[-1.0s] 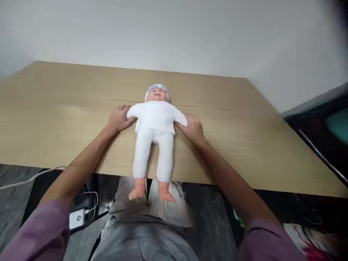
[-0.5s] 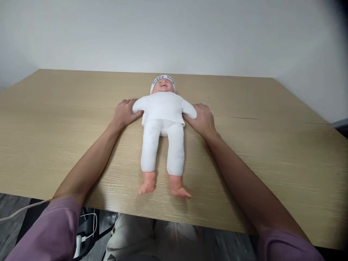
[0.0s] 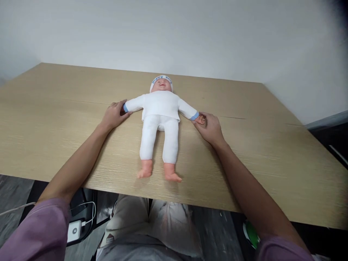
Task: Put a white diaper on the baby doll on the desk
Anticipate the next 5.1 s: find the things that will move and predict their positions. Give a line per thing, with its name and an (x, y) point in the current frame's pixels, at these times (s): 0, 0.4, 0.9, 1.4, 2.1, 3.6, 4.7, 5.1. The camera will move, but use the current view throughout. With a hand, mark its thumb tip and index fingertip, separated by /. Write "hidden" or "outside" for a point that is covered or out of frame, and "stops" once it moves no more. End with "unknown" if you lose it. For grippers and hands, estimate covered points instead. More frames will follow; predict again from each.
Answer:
white diaper: (172, 227) (172, 227) (172, 227) (172, 227) (172, 227) outside (158, 231) (152, 218)
left hand: (132, 113)/(127, 102) (118, 108)/(118, 109) (120, 108)/(119, 109) (128, 113)/(125, 104) (131, 114)/(127, 104) outside/(174, 238) unknown
right hand: (193, 122)/(197, 114) (200, 122)/(201, 116) (201, 122)/(202, 116) (196, 123)/(197, 115) (192, 121)/(194, 117) outside/(184, 246) (152, 218)/(151, 191) (150, 208)/(149, 183)

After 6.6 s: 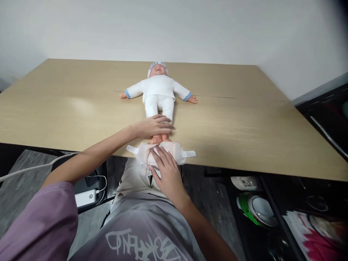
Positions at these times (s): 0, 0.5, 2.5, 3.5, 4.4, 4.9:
white diaper: (155, 159) (156, 158) (154, 120) (154, 121) (157, 98) (156, 97)
left hand: (160, 137)/(170, 138) (166, 113)/(179, 108) (147, 122)/(147, 115) (136, 127)/(145, 124) (149, 81)/(145, 89) (150, 79)/(150, 86)
right hand: (151, 166)/(149, 149) (150, 154)/(148, 139) unknown

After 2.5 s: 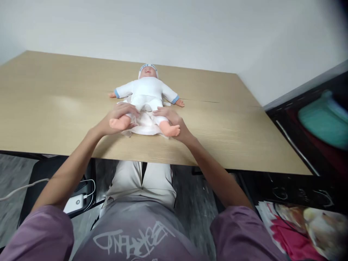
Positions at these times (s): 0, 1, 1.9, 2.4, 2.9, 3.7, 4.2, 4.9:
white diaper: (146, 122) (146, 123) (149, 100) (148, 99) (148, 102) (146, 102) (146, 108) (145, 110)
left hand: (138, 124)/(139, 117) (127, 129)/(136, 126) (141, 83)/(136, 90) (142, 80)/(142, 87) (141, 82)/(142, 92) (137, 87)/(138, 85) (165, 98)/(165, 97) (164, 105)/(164, 99)

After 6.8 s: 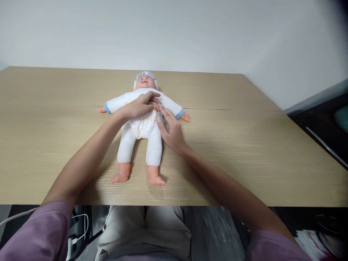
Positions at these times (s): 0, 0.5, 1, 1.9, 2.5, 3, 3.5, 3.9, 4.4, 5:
left hand: (154, 109)/(163, 99) (154, 109)/(162, 98) (126, 102)/(127, 101) (115, 114)/(108, 119) (131, 94)/(131, 106) (134, 103)/(130, 106) (124, 101)/(124, 103) (138, 138)/(133, 143) (140, 137)/(130, 140) (139, 137)/(132, 138)
right hand: (158, 119)/(155, 105) (157, 121)/(153, 106) (157, 124)/(153, 108) (125, 115)/(128, 115) (128, 108)/(126, 94) (134, 106)/(128, 92) (148, 100)/(141, 97) (148, 143)/(151, 143) (147, 140)/(148, 138) (148, 145)/(146, 140)

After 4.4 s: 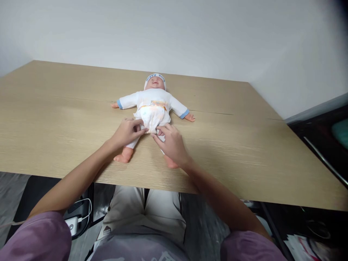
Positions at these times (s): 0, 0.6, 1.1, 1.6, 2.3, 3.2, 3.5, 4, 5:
left hand: (148, 130)/(139, 132) (147, 130)/(141, 131) (147, 127)/(134, 127) (147, 128)/(140, 123) (148, 124)/(145, 129) unknown
right hand: (154, 134)/(155, 132) (155, 138)/(153, 133) (155, 131)/(164, 125) (157, 130)/(164, 129) (156, 129)/(160, 131) (156, 126)/(159, 132) (155, 126)/(159, 132) (158, 125)/(164, 131) (160, 124)/(165, 130)

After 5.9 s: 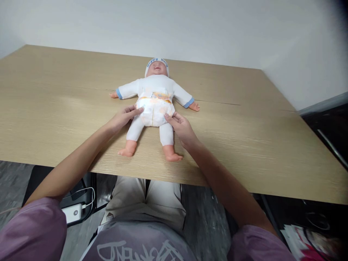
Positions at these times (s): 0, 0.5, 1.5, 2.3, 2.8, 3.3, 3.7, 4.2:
left hand: (145, 108)/(144, 113) (145, 108)/(143, 113) (137, 103)/(137, 112) (131, 99)/(137, 109) (132, 100)/(130, 103) (141, 92)/(135, 84) (139, 92)/(134, 85) (139, 91)/(132, 86)
right hand: (164, 114)/(165, 117) (164, 113)/(164, 116) (164, 116)/(167, 118) (172, 114)/(168, 111) (183, 106)/(183, 102) (175, 96)/(181, 92) stops

